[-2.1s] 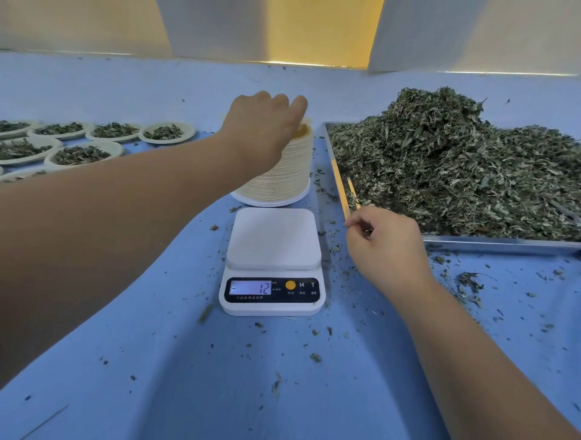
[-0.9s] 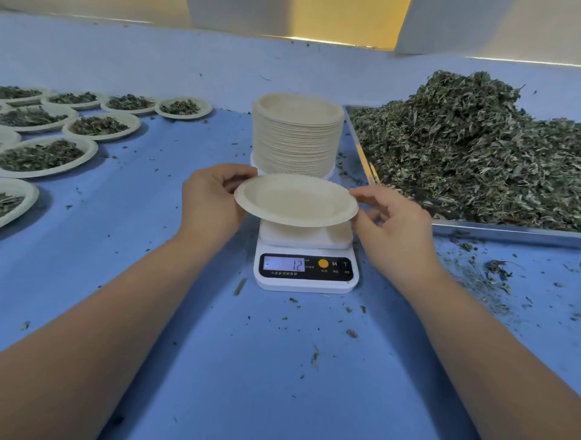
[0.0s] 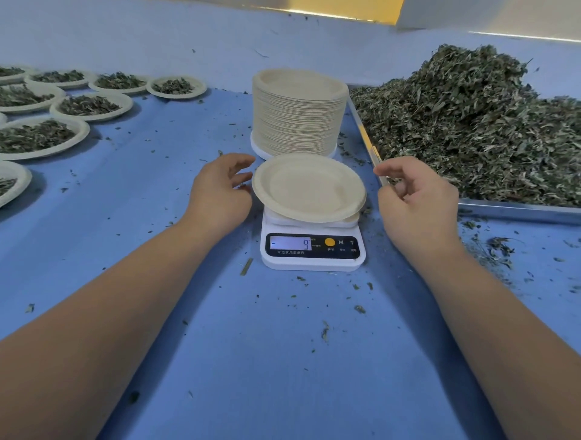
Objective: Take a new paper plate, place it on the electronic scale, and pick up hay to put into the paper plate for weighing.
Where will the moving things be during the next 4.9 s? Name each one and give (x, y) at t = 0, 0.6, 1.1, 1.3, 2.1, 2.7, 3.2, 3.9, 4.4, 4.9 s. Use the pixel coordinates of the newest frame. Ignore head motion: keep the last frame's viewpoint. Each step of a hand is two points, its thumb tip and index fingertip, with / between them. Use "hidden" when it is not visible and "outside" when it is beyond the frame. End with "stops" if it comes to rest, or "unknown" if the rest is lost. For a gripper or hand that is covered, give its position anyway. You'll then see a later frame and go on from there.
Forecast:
left hand: (238, 194)/(247, 160) (234, 195)/(248, 163) (237, 189)/(253, 168) (237, 188)/(252, 168) (218, 173)/(234, 162) (230, 178)/(246, 163) stops
right hand: (391, 189)/(374, 170) (389, 189)/(376, 168) (370, 244)/(348, 246) (363, 240)/(355, 250) (381, 139)/(385, 129) (371, 137)/(383, 127) (381, 158)/(395, 163) (367, 163)/(383, 196) (392, 152)/(418, 178) (373, 86)/(395, 129)

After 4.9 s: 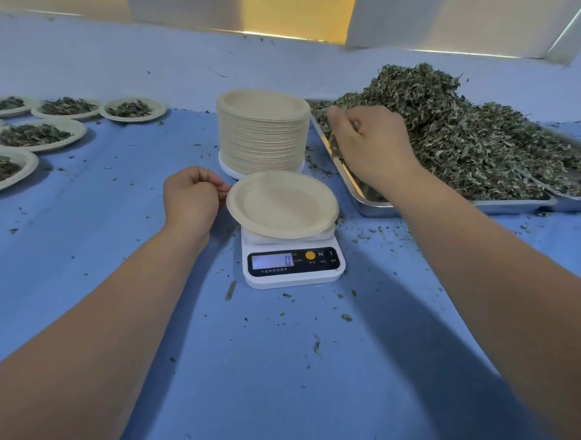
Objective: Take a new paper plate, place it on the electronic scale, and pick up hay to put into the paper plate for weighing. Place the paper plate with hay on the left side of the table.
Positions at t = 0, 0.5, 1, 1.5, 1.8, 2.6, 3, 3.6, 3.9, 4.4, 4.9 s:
beige paper plate: (282, 204) (282, 204) (282, 204) (282, 204) (282, 204) (282, 204) (282, 204) (264, 196) (214, 181) (126, 181) (111, 139)
handful of dried green hay: (356, 125) (284, 202) (289, 200) (289, 200) (289, 200) (289, 200) (289, 200) (264, 192) (213, 177) (127, 179) (114, 138)
left hand: (204, 203)/(219, 186) (205, 204)/(221, 187) (203, 204)/(220, 188) (202, 203)/(219, 187) (204, 204)/(221, 187) (205, 205)/(221, 188) (213, 177)/(223, 171) (214, 184)/(230, 166) (166, 170)/(176, 152) (45, 175)/(54, 168) (58, 169)/(67, 155)
right hand: (334, 106)/(358, 144) (273, 147)/(287, 175) (354, 172)/(371, 194) (368, 166)/(384, 194) (395, 176)/(407, 192) (349, 180)/(373, 209) (344, 167)/(344, 175) (296, 174)/(280, 194) (231, 189)/(247, 164) (133, 204)/(162, 190) (105, 158)/(139, 154)

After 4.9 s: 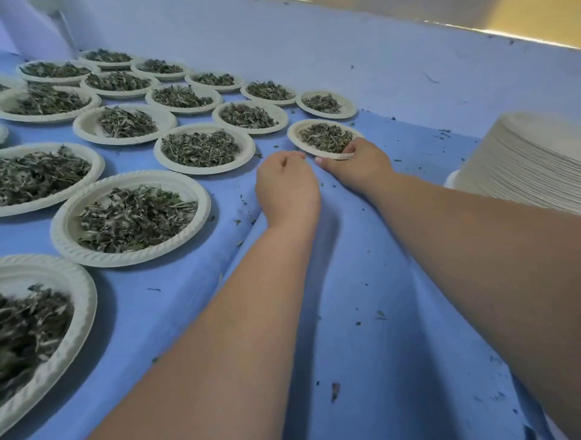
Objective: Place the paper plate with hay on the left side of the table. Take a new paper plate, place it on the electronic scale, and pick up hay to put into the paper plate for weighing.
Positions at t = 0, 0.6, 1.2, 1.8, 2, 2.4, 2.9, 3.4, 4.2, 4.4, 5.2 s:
beige paper plate: (549, 138) (549, 138) (549, 138) (549, 138) (575, 138) outside outside outside outside outside outside
left hand: (288, 166)/(306, 155) (308, 168)/(323, 162) outside outside outside outside outside outside outside (571, 253)/outside (460, 248)/(478, 225)
right hand: (313, 158)/(341, 159) (319, 158)/(350, 131) outside outside outside outside outside outside outside outside outside

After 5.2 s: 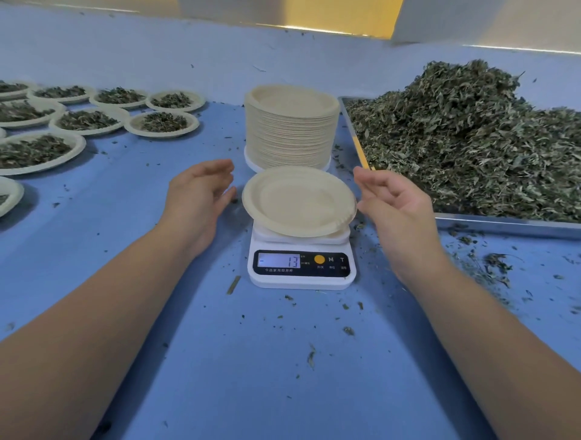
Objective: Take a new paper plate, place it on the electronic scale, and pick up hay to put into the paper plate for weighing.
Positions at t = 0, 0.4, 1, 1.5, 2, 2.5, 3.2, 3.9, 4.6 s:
handful of dried green hay: hidden hidden hidden hidden hidden hidden (390, 187) (419, 153) (295, 158)
left hand: (225, 185)/(231, 166) (225, 174)/(233, 173) (227, 178)/(240, 176) (212, 155)/(224, 154) (223, 156)/(237, 157) (225, 156)/(239, 157) (224, 157)/(237, 155) (213, 174)/(226, 169) (218, 191)/(233, 189)
right hand: (362, 207)/(357, 175) (360, 207)/(352, 180) (358, 208)/(350, 180) (375, 132)/(369, 125) (358, 150)/(359, 142) (370, 167)/(371, 176) (380, 188)/(382, 180) (403, 156)/(406, 146) (281, 160)/(274, 145)

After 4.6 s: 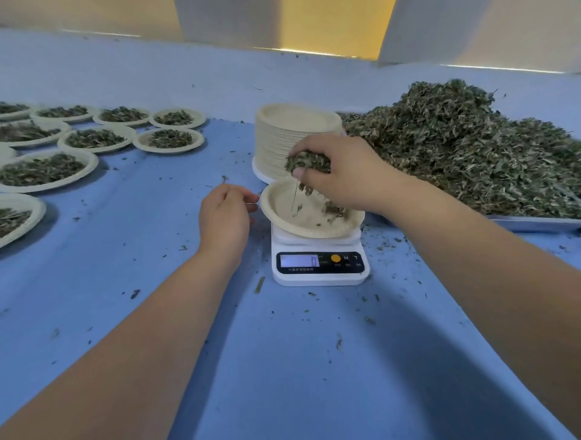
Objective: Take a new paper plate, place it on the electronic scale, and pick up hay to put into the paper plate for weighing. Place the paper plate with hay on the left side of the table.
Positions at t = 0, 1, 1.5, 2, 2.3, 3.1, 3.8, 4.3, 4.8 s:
beige paper plate: (311, 209) (311, 209) (311, 209) (311, 209) (311, 209) (311, 209) (283, 196) (171, 189) (134, 175)
handful of dried green hay: (309, 168) (315, 205) (315, 205) (315, 205) (315, 205) (315, 205) (285, 194) (170, 185) (133, 173)
left hand: (236, 200)/(250, 198) (241, 201)/(257, 201) (241, 202)/(258, 202) (240, 201)/(256, 200) (239, 199)/(255, 199) (241, 199)/(256, 198) (225, 193)/(241, 182) (117, 197)/(121, 190) (114, 204)/(115, 202)
right hand: (298, 170)/(290, 157) (385, 191)/(394, 210) (391, 181)/(393, 194) (384, 165)/(394, 181) (378, 122)/(388, 148) (354, 171)/(353, 186) (310, 219)/(319, 211) (173, 207)/(200, 201) (138, 193)/(161, 189)

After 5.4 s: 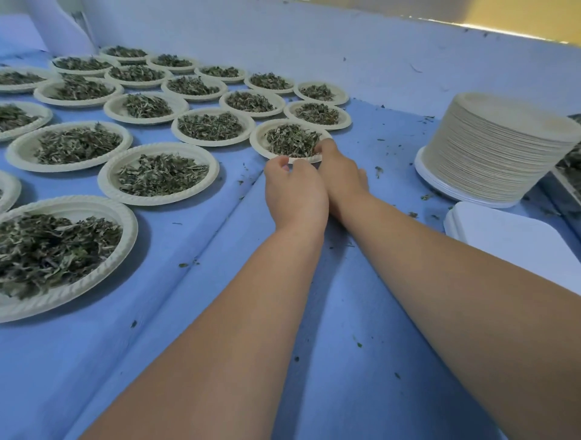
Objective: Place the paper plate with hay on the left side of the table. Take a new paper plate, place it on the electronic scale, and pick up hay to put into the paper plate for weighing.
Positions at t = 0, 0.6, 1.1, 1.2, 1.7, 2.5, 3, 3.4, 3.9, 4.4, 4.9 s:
beige paper plate: (517, 117) (517, 117) (517, 117) (517, 117) (517, 117) (556, 118) (561, 121) (535, 90) (566, 180) (534, 224) (517, 242)
left hand: (300, 167)/(290, 157) (408, 176)/(428, 164) (575, 144)/outside (573, 131)/(580, 118) (530, 129)/(528, 142) (537, 130)/(559, 117) (519, 138)/(541, 125) (487, 88)/(497, 85) (502, 162)/(532, 149) (457, 203)/(464, 177) (421, 213)/(440, 194)
right hand: (304, 163)/(318, 152) (427, 168)/(432, 134) outside outside outside outside outside outside outside outside outside

